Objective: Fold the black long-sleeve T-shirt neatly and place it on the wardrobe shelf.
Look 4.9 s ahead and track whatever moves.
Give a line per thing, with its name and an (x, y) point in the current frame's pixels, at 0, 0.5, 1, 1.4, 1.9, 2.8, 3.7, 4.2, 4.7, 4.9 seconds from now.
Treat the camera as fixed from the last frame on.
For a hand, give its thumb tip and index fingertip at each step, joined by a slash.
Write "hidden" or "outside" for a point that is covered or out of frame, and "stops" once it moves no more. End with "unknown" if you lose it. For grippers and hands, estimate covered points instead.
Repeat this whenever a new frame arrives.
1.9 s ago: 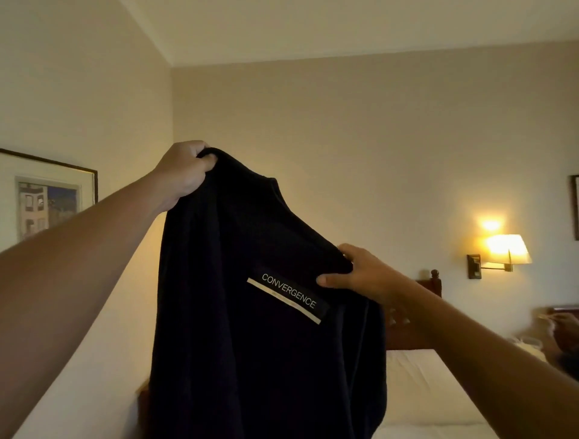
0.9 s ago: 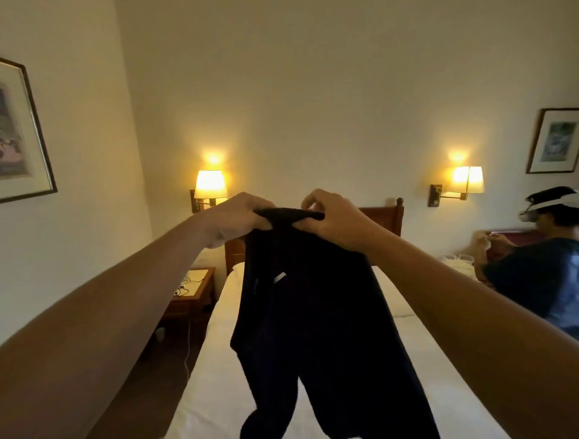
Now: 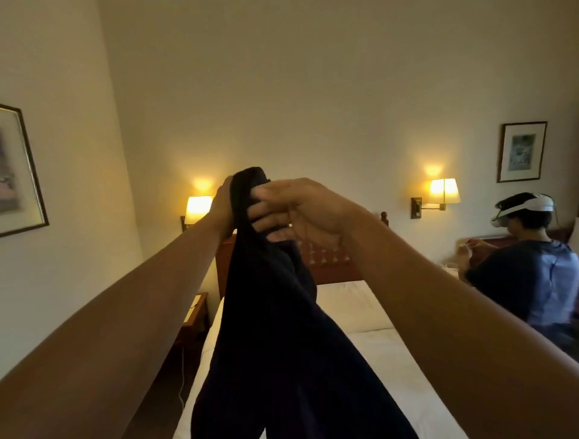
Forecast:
black long-sleeve T-shirt: (285, 344) (263, 310) (301, 318) (348, 345) (310, 348) (267, 376) (305, 431) (283, 255) (273, 315) outside
left hand: (263, 185)/(264, 195) (234, 159)/(240, 163) (248, 195)/(255, 193) (276, 273)/(273, 256) (291, 223)/(288, 232) (249, 281)/(222, 278) (232, 355)/(235, 358) (225, 193)/(221, 194) (225, 325)/(231, 316) outside
right hand: (262, 195)/(254, 202) (300, 294)/(300, 265) (349, 258)/(341, 257) (323, 246)/(327, 247) (327, 266)/(325, 266) (332, 307)/(323, 306) (412, 378)/(414, 384) (363, 236)/(359, 238) (381, 325)/(379, 329) outside

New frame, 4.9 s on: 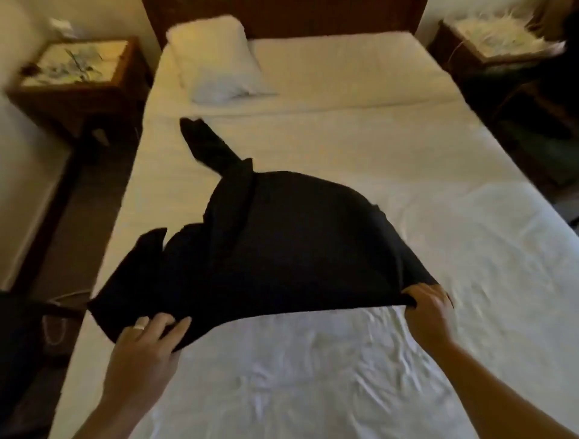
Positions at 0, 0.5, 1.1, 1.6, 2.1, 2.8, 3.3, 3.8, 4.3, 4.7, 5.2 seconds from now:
black long-sleeve T-shirt: (280, 249) (292, 276) (304, 282) (323, 300) (316, 255) (300, 276) (302, 281) (268, 309) (273, 318) (259, 350) (275, 339)
left hand: (173, 347)/(179, 328) (286, 379)/(288, 343) (351, 343)/(337, 341) (350, 233)/(346, 225) (382, 253)/(376, 239) (373, 386)/(376, 365) (178, 378)/(172, 347) outside outside outside outside
right hand: (420, 312)/(403, 301) (411, 337)/(411, 339) (426, 322)/(426, 329) (384, 244)/(386, 248) (414, 247)/(417, 250) (424, 362)/(439, 349) (265, 379)/(275, 352) (258, 390)/(273, 365) (216, 432)/(216, 436) outside outside

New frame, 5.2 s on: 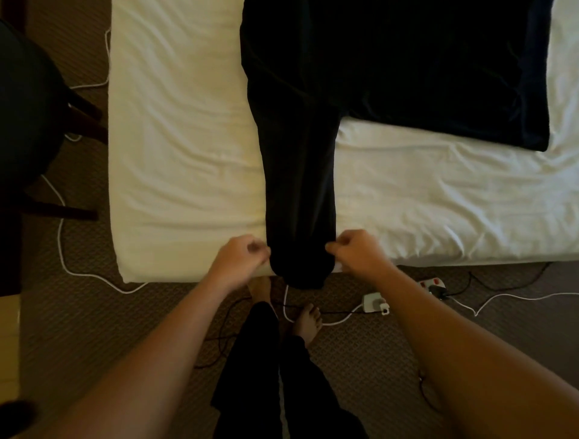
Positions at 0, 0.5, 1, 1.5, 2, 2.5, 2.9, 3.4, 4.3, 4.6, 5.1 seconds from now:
black long-sleeve T-shirt: (385, 50) (389, 36) (386, 17) outside (345, 9) outside outside (369, 8) outside outside outside
left hand: (267, 255)/(269, 259) (256, 186)/(259, 192) (261, 85)/(258, 95) outside/(242, 27) (243, 32)/(243, 38) (224, 10)/(225, 27) (226, 67)/(225, 79) (343, 105)/(338, 83) (319, 95)/(333, 99) (331, 58)/(346, 65) outside
right hand: (328, 249)/(339, 258) (319, 203)/(323, 205) (320, 93)/(325, 86) outside outside outside outside (428, 136)/(430, 110) (513, 128)/(499, 129) (519, 97)/(511, 101) (521, 43)/(515, 43)

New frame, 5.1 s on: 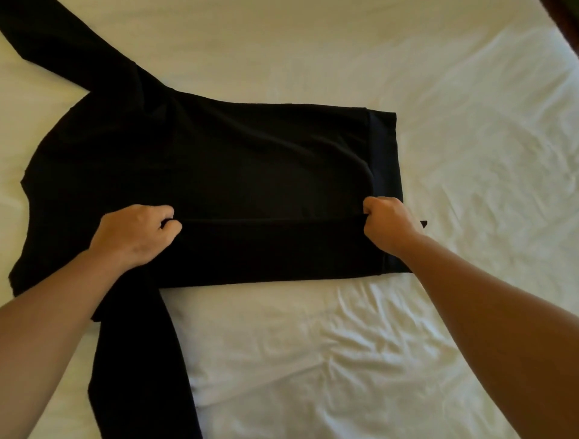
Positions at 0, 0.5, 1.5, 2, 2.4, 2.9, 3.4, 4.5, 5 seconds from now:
black long-sleeve T-shirt: (217, 190) (223, 182) (215, 187) (187, 202) (186, 196) (182, 186) (196, 191) (193, 305) (193, 305)
left hand: (174, 217)/(167, 233) (188, 197)/(178, 198) (169, 293)/(125, 273) (112, 272)/(107, 273) (54, 245)/(59, 228) (81, 260)/(71, 235) (98, 284)/(100, 247) outside/(104, 419) outside/(151, 388)
right hand: (374, 218)/(368, 219) (371, 193)/(365, 190) (295, 252)/(297, 220) (165, 280)/(174, 286) (108, 264)/(114, 267) (49, 89)/(51, 92) (183, 255)/(180, 229) (356, 371)/(334, 326) (367, 355)/(356, 309)

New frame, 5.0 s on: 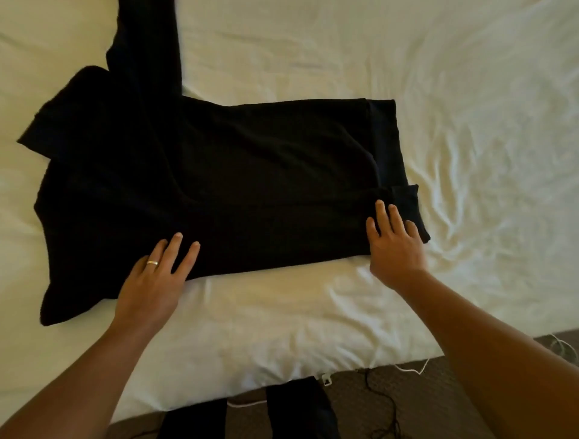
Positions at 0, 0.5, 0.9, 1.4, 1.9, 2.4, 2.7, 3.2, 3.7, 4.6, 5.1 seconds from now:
black long-sleeve T-shirt: (226, 190) (226, 190) (224, 194) (215, 199) (208, 196) (221, 192) (228, 196) (227, 194) stops
left hand: (160, 293)/(185, 246) (56, 281)/(90, 256) (89, 284)/(94, 264) (102, 271)/(78, 244) (104, 269)/(86, 245) (102, 201)/(59, 183) (115, 218)/(103, 192) (117, 222)/(112, 196) (191, 231)/(192, 199) (223, 269)/(229, 241) (239, 273)/(236, 240)
right hand: (373, 253)/(370, 213) (180, 282)/(157, 258) (136, 213)/(137, 209) (97, 186)/(67, 171) (79, 112)/(93, 117) (287, 144)/(295, 129) (263, 182)/(274, 151) (290, 173)/(290, 168) (322, 159)/(338, 163) (398, 204)/(394, 215) (367, 207)/(382, 190)

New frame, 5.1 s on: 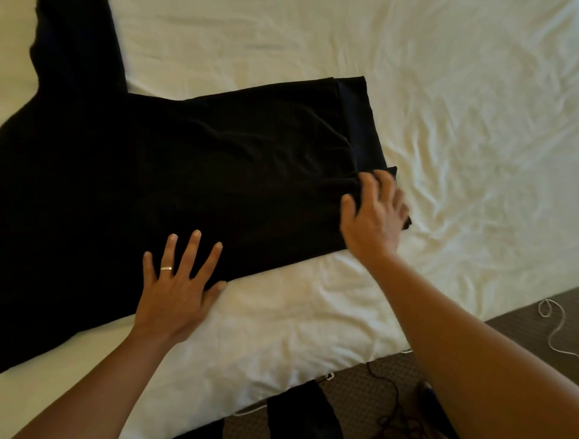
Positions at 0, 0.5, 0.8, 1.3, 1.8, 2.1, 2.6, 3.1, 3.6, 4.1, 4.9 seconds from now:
black long-sleeve T-shirt: (190, 190) (190, 190) (190, 190) (194, 203) (178, 207) (181, 211) (185, 199) stops
left hand: (219, 283)/(211, 246) (196, 282)/(191, 255) (69, 274)/(56, 262) (22, 272)/(18, 292) (21, 308)/(4, 306) (7, 337)/outside (88, 289)/(73, 257) (133, 285)/(120, 249) (177, 305)/(161, 253) (114, 314)/(151, 259) (182, 165)/(177, 148)
right hand: (348, 195)/(362, 175) (276, 227)/(285, 199) (149, 204)/(149, 189) (130, 192)/(155, 201) (105, 276)/(113, 258) (127, 316)/(123, 281) (129, 262)/(135, 227) (255, 244)/(259, 207) (309, 268)/(296, 224) (360, 241)/(333, 209) (330, 139)/(327, 131)

